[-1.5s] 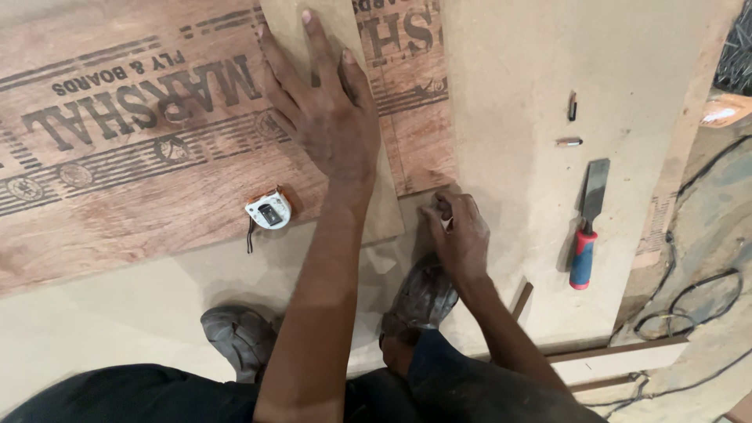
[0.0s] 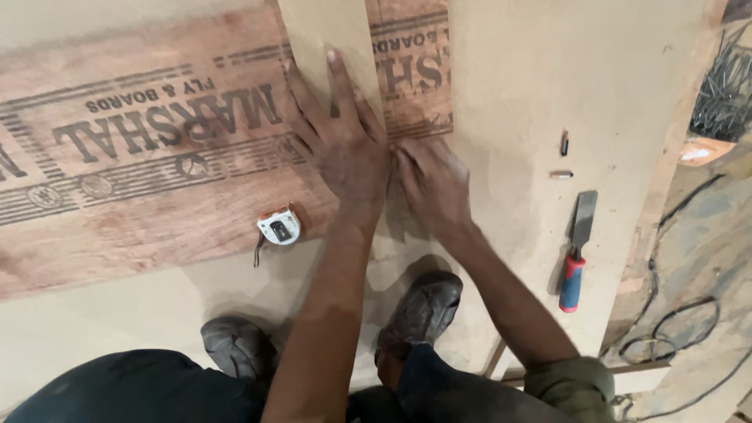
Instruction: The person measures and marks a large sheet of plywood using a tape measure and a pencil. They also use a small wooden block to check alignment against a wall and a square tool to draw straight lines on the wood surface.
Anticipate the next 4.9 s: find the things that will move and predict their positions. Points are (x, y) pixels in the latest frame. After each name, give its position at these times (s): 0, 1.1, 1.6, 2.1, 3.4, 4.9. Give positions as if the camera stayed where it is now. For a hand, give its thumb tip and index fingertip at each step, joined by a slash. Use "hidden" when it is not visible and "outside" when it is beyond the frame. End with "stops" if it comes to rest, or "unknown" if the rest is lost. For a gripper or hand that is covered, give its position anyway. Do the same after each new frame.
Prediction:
long printed plywood board: (206, 147) (206, 147) (206, 147) (206, 147) (84, 155) outside
flat beige wooden strip: (347, 112) (346, 120) (492, 161) (511, 170) stops
short pencil: (397, 153) (439, 250) hidden hidden hidden hidden
left hand: (357, 92)/(332, 52) (375, 85)/(332, 48) (519, 140)/(483, 83) (249, 141)/(225, 116) (178, 14)/outside outside
right hand: (401, 155)/(400, 144) (433, 243)/(431, 230) (494, 191)/(493, 199) (452, 196)/(460, 183) (239, 193)/(250, 191) unknown

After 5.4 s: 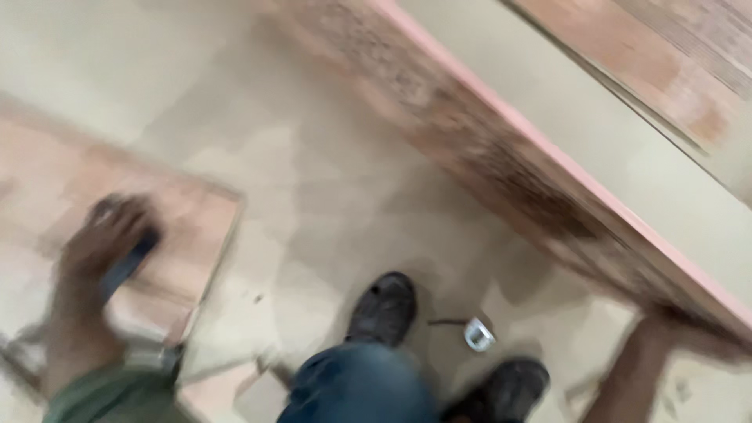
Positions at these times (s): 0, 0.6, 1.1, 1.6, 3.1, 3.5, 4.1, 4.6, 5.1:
long printed plywood board: (493, 153) (490, 164) (533, 204) (527, 197) (532, 209) (528, 212) (525, 205) (523, 208) (518, 205)
short pencil: hidden hidden hidden hidden (749, 342) (751, 367) outside (748, 406) (751, 375)
black metal try square: (132, 258) (456, 193) outside outside outside outside outside outside (751, 361)
left hand: (137, 239)/(158, 210) (375, 165)/(383, 134) (716, 268)/(726, 238) (667, 279)/(711, 246) (667, 299)/(705, 259) (664, 301)/(699, 262) (659, 294)/(667, 246) (654, 293)/(650, 243) (658, 298)/(647, 245)
right hand: outside outside outside/(725, 314) (735, 361)/(693, 325) (740, 347)/outside (721, 363)/(735, 350) (739, 403)/outside (730, 398)/outside (741, 378)/outside

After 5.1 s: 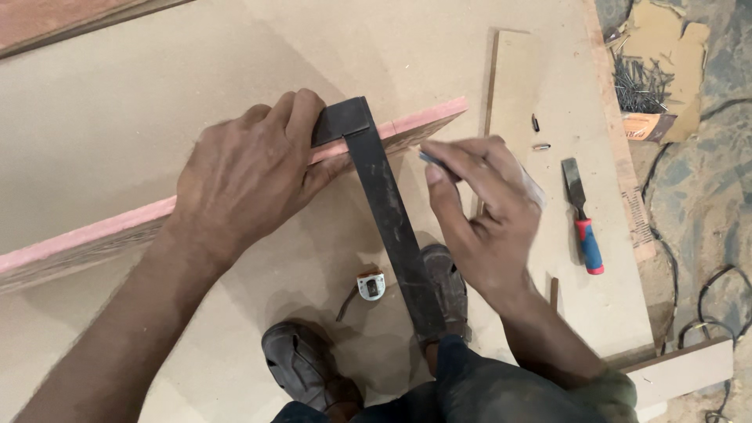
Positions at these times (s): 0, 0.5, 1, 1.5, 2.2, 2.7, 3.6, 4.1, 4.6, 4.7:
long printed plywood board: (223, 197) (228, 195) (214, 199) (182, 211) (158, 189) (48, 195) outside outside outside outside
short pencil: (434, 161) (412, 150) (393, 140) (436, 89) hidden hidden (214, 313) (237, 261) (108, 291) (82, 300)
black metal try square: (382, 190) (380, 189) (383, 191) (379, 186) outside outside outside outside outside outside
left hand: (348, 161)/(295, 130) (352, 159)/(294, 128) (354, 156)/(302, 122) (342, 156)/(296, 112) outside outside outside outside stops
right hand: (434, 169)/(430, 143) (414, 158)/(411, 130) (394, 147)/(389, 124) (448, 84)/(441, 83) unknown

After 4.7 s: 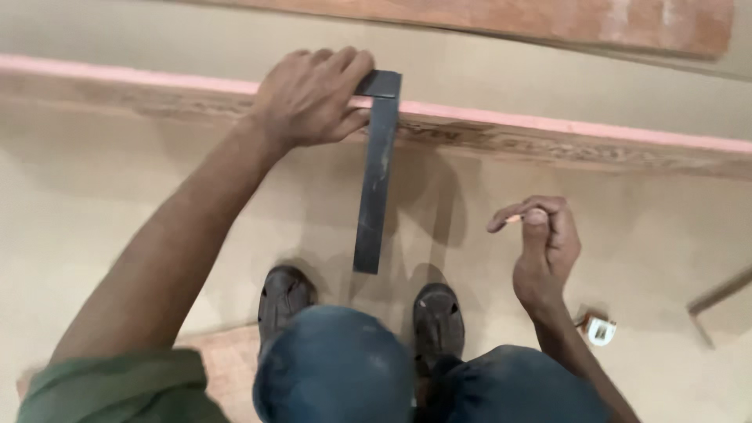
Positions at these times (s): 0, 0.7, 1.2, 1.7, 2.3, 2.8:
long printed plywood board: (399, 121) (420, 116) (403, 108) (403, 106) (418, 99) (421, 104)
short pencil: (519, 217) (454, 160) (419, 110) (437, 138) (464, 85) (452, 102)
black metal try square: (378, 155) (394, 157) (396, 157) (398, 154) (396, 142) (399, 145)
left hand: (381, 111)/(359, 66) (384, 111)/(366, 72) (386, 117)/(370, 70) (390, 117)/(373, 71) (386, 105)/(373, 57) (391, 105)/(380, 53)
right hand: (532, 209)/(519, 209) (452, 163)/(457, 142) (420, 120)/(422, 95) (435, 136)/(433, 121) (465, 88)/(467, 75) (452, 99)/(457, 82)

